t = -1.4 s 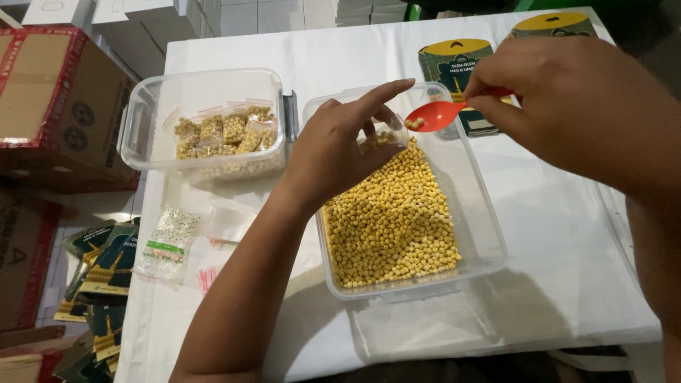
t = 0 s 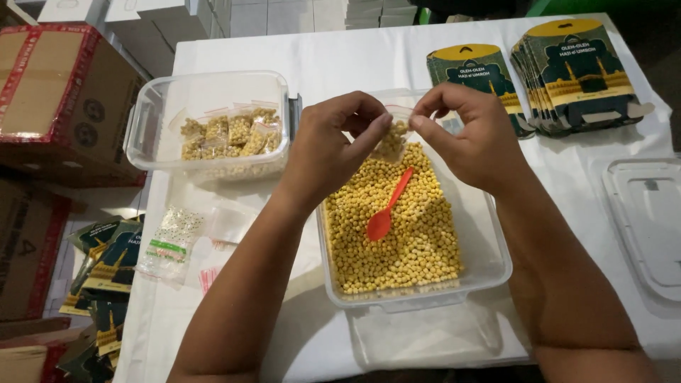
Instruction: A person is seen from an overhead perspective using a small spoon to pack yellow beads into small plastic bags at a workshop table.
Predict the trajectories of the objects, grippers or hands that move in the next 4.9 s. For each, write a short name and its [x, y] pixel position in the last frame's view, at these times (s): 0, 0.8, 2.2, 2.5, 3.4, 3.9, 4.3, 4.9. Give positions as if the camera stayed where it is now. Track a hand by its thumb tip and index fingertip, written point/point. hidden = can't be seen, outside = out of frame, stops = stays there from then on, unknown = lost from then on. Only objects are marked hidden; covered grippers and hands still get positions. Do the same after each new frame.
small clear zip bag of yellow beads: [392, 138] [395, 152] [269, 115] stops
small empty clear zip bag: hidden hidden hidden hidden [227, 283] [194, 291] [328, 180] [381, 157]
left hand: [390, 118]/[391, 117] [397, 132]/[398, 133] [257, 103]/[259, 98] [271, 110]/[273, 98] [218, 302]/[219, 303] [204, 278]/[209, 273] [312, 182]/[309, 154] [393, 140]/[399, 69]
right hand: [416, 118]/[414, 119] [409, 128]/[410, 135] [390, 146]/[391, 135] [387, 150]/[390, 142] [385, 167]/[391, 151] [384, 171]/[394, 156] [385, 166]/[389, 157] [397, 143]/[400, 133]

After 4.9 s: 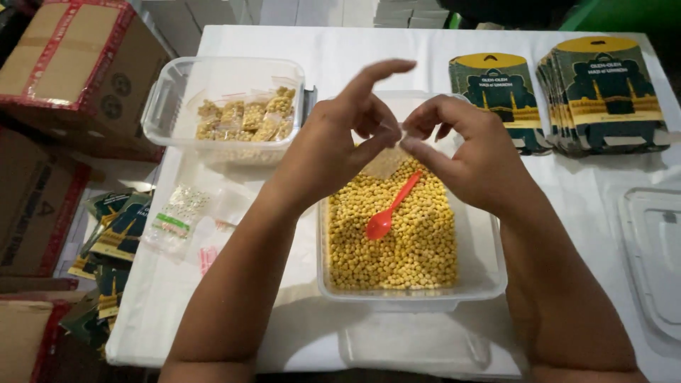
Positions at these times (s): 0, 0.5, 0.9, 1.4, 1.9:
small empty clear zip bag: [386, 155] [394, 127] [405, 136] [414, 138] [426, 133]
left hand: [399, 139]/[412, 68] [411, 119]/[394, 112] [415, 126]/[420, 123] [415, 141]/[395, 148] [429, 153]/[433, 104]
right hand: [403, 143]/[408, 133] [416, 132]/[423, 136] [416, 130]/[420, 141] [420, 134]/[440, 150] [428, 129]/[442, 147]

